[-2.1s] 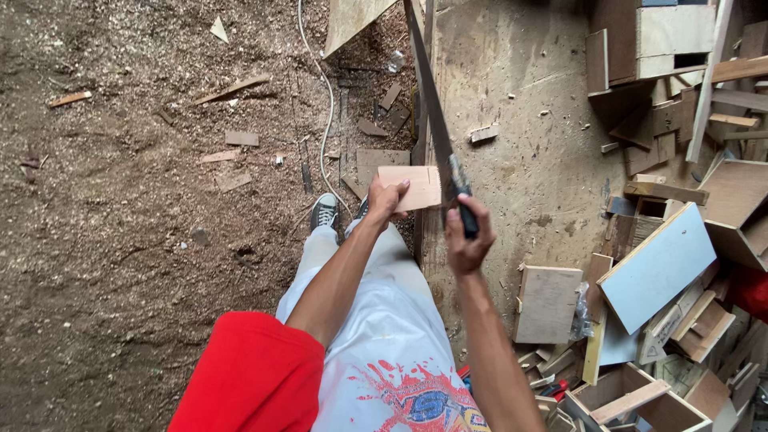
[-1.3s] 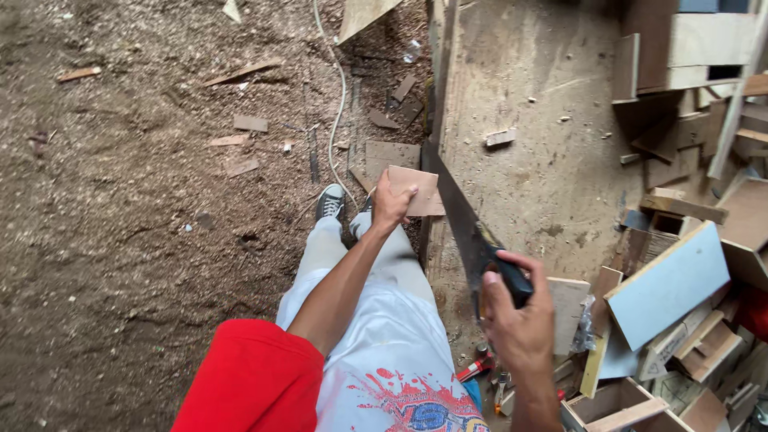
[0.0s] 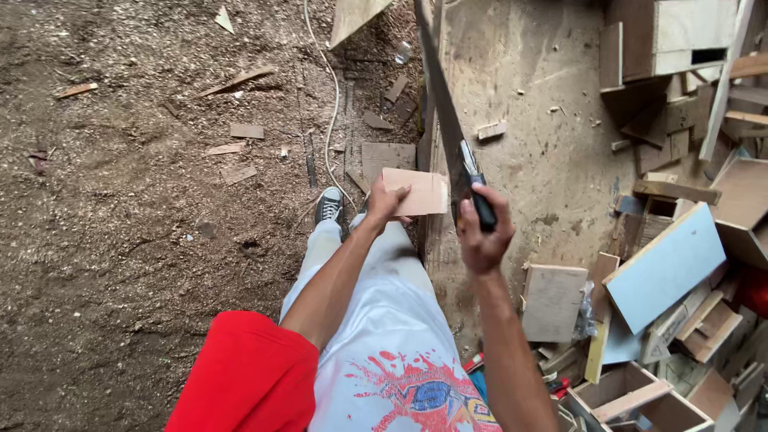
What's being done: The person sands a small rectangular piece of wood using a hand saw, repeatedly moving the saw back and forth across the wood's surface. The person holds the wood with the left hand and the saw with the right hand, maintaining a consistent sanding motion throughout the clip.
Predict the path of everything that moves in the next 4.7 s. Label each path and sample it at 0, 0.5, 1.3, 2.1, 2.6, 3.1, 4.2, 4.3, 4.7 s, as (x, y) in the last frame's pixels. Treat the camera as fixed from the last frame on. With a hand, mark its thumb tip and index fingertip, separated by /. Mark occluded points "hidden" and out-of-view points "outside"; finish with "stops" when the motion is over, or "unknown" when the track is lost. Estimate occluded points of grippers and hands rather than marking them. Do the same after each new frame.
hand saw with black handle: (450, 126) (460, 216) (461, 200) (467, 215) (454, 189) (451, 193) (452, 202) (452, 201) (437, 189)
small rectangular piece of wood: (415, 192) (408, 190) (410, 187) (408, 190) (408, 181) (403, 186) (404, 189) (405, 190) (399, 194)
left hand: (410, 190)/(403, 182) (406, 183)/(392, 167) (408, 182)/(389, 164) (407, 179)/(382, 162) (406, 179)/(395, 167) (405, 179)/(389, 166) (406, 183)/(387, 165) (407, 183)/(387, 163) (402, 189)/(383, 169)
right hand: (467, 203)/(474, 191) (497, 292)/(504, 273) (496, 271)/(504, 253) (492, 250)/(498, 234) (465, 226)/(474, 211) (480, 220)/(485, 208) (471, 261)/(478, 245) (470, 252)/(478, 236) (457, 216)/(463, 202)

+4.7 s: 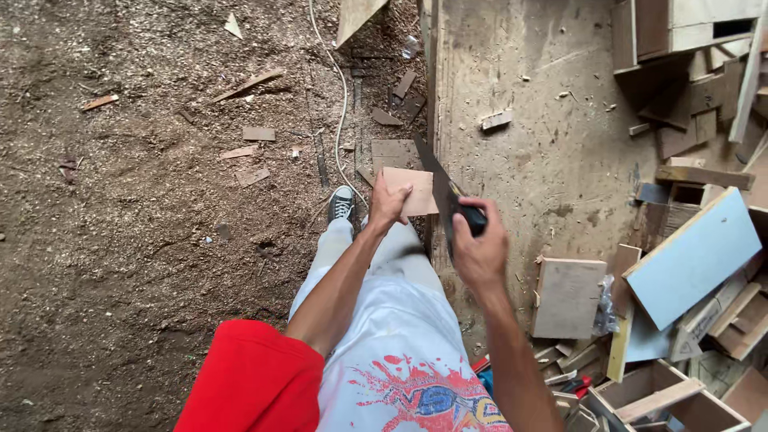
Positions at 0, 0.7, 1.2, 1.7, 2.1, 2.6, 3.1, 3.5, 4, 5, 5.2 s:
hand saw with black handle: (440, 186) (451, 159) (486, 159) (473, 159) (453, 156) (448, 151) (469, 148) (492, 141) (567, 153) (542, 165) (549, 176)
small rectangular piece of wood: (409, 192) (417, 197) (429, 190) (420, 191) (408, 195) (403, 189) (412, 182) (424, 178) (388, 166) (455, 176) (461, 176)
left hand: (412, 187)/(393, 168) (420, 189)/(410, 185) (429, 179)/(432, 184) (427, 186)/(415, 175) (419, 186)/(409, 176) (412, 181)/(397, 174) (418, 174)/(417, 173) (430, 167)/(424, 164) (387, 157)/(373, 149) (452, 153)/(436, 141) (458, 153)/(441, 141)
right hand: (461, 213)/(468, 199) (452, 238)/(460, 224) (475, 252)/(487, 239) (465, 234)/(474, 221) (450, 238)/(450, 238) (445, 236)/(443, 239) (452, 251)/(456, 255) (471, 259)/(476, 258) (521, 252)/(523, 258) (478, 221)/(512, 197) (482, 216)/(525, 191)

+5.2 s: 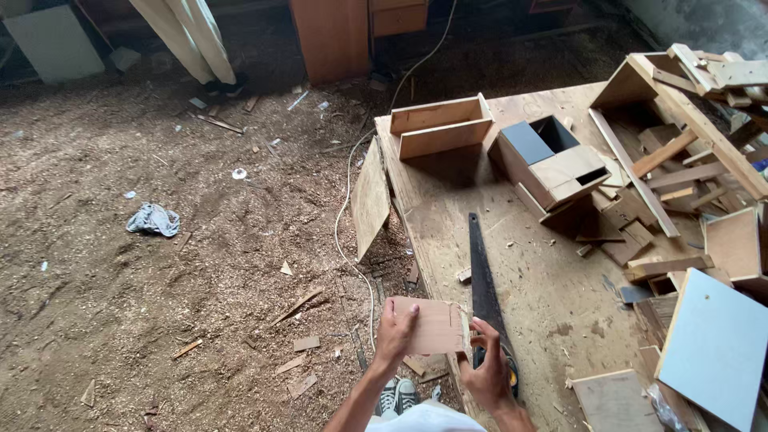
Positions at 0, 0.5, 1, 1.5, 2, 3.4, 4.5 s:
hand saw with black handle: (484, 300) (484, 300) (484, 300) (484, 300) (484, 300) (475, 304) (451, 341)
small rectangular piece of wood: (427, 325) (430, 327) (433, 341) (429, 350) (427, 349) (411, 352) (416, 357)
left hand: (416, 308)/(407, 305) (421, 316)/(400, 299) (428, 353)/(429, 341) (419, 328)/(407, 322) (417, 327)/(406, 319) (412, 346)/(400, 343) (421, 344)/(395, 342)
right hand: (460, 357)/(477, 324) (454, 352)/(459, 331) (458, 340)/(459, 331) (454, 343)/(454, 344) (448, 361)/(447, 346) (467, 395)/(473, 378) (486, 401)/(488, 400)

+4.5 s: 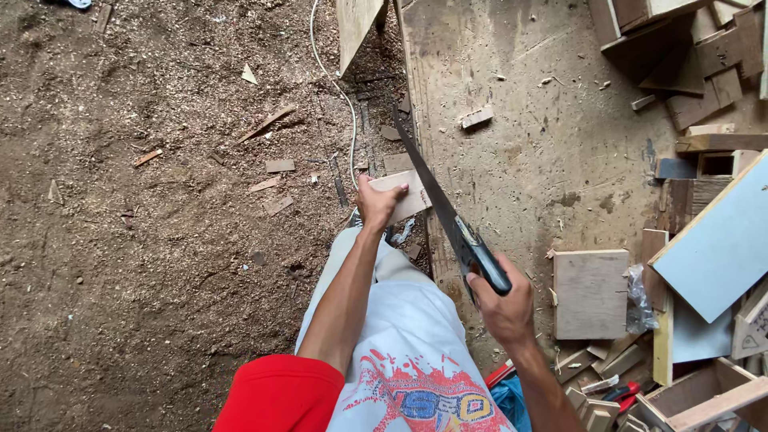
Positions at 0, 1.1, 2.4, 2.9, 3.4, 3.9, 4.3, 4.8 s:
hand saw with black handle: (442, 208) (449, 233) (435, 203) (426, 192) (447, 233) (428, 192) (453, 242) (440, 241)
right hand: (473, 274)/(475, 271) (484, 295)/(503, 300) (464, 259)/(477, 261) (460, 241)/(478, 246) (490, 288)/(511, 289) (452, 226)/(464, 224) (509, 298)/(536, 280) (480, 300)/(502, 282)

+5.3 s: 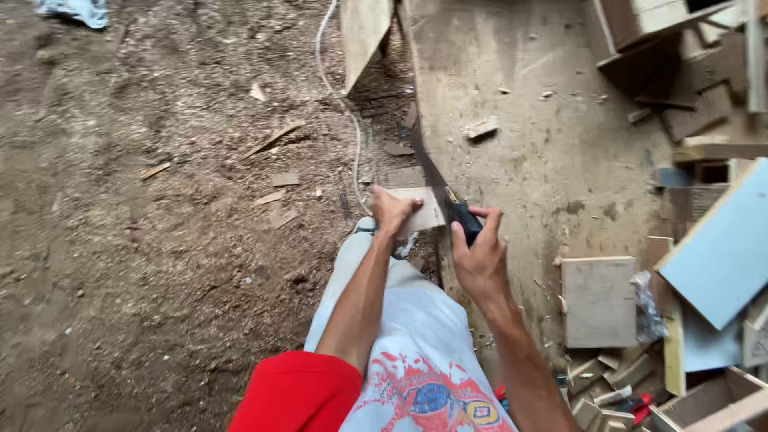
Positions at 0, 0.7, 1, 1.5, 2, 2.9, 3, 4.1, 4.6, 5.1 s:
hand saw with black handle: (437, 182) (441, 184) (434, 177) (433, 181) (445, 163) (432, 186) (435, 185) (430, 173) (434, 183) (443, 198)
small rectangular piece of wood: (414, 210) (415, 204) (418, 208) (406, 191) (421, 190) (410, 203) (414, 203) (413, 196) (417, 209) (421, 203)
left hand: (418, 195)/(378, 185) (424, 195)/(395, 187) (425, 197)/(394, 188) (415, 189)/(388, 185) (422, 176)/(401, 174) (413, 186)/(390, 186) (415, 188)/(391, 187) (416, 192)/(390, 190) stops
right hand: (457, 219)/(475, 206) (462, 231)/(478, 220) (459, 218)/(476, 203) (468, 232)/(483, 217) (476, 233)/(492, 222) (462, 245)/(476, 229) (461, 243)/(476, 226) (454, 232)/(469, 217) (459, 250)/(475, 235) (467, 259)/(483, 245)

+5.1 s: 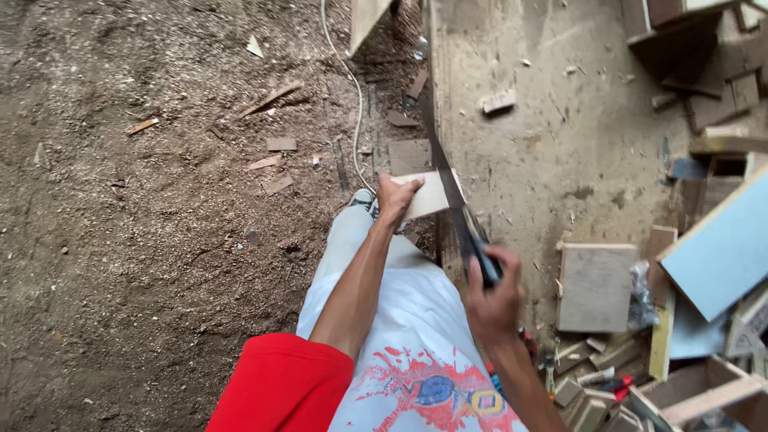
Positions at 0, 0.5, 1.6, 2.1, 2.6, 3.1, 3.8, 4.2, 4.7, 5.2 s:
hand saw with black handle: (452, 194) (452, 214) (456, 204) (449, 183) (453, 208) (460, 219) (448, 175) (449, 168) (449, 199) (467, 158)
left hand: (421, 183)/(393, 180) (406, 175)/(379, 175) (424, 204)/(400, 180) stops
right hand: (474, 260)/(492, 246) (484, 299)/(502, 286) (477, 278)/(495, 264) (469, 259)/(485, 246) (482, 290)/(499, 279) (482, 299)/(502, 285) (470, 249)/(487, 240) (467, 238)/(482, 228) (470, 266)/(488, 256) (501, 219)/(517, 216)

